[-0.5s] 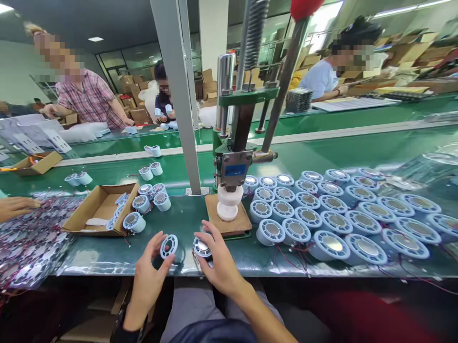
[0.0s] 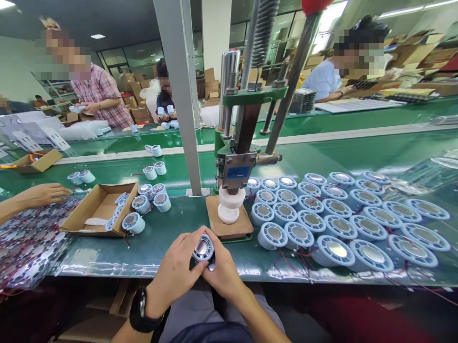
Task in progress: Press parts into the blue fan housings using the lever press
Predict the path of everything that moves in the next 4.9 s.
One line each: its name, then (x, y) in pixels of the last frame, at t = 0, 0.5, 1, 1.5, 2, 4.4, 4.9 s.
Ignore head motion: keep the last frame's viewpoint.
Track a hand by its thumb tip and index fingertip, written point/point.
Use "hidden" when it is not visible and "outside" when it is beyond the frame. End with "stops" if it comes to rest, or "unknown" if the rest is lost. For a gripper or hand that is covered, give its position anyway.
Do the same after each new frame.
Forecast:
blue fan housing: (203, 252) (198, 251) (197, 237) (213, 209) hidden (258, 243) hidden
blue slotted ring cover: (203, 248) (198, 249) (197, 233) (212, 205) hidden (254, 239) hidden
blue fan housing: (150, 172) (150, 172) (150, 172) (150, 172) (150, 172) (161, 202) (160, 224)
blue fan housing: (160, 168) (160, 168) (160, 168) (160, 168) (160, 168) (179, 208) (174, 208)
left hand: (199, 258)/(205, 230) (200, 258)/(194, 233) (200, 243)/(196, 221) (220, 217)/(213, 198) (243, 211)/(234, 197) (177, 211)/(181, 202) (131, 201)/(135, 194)
right hand: (204, 262)/(201, 230) (206, 262)/(199, 232) outside outside/(303, 21) outside/(294, 27) (245, 238)/(254, 218) unknown

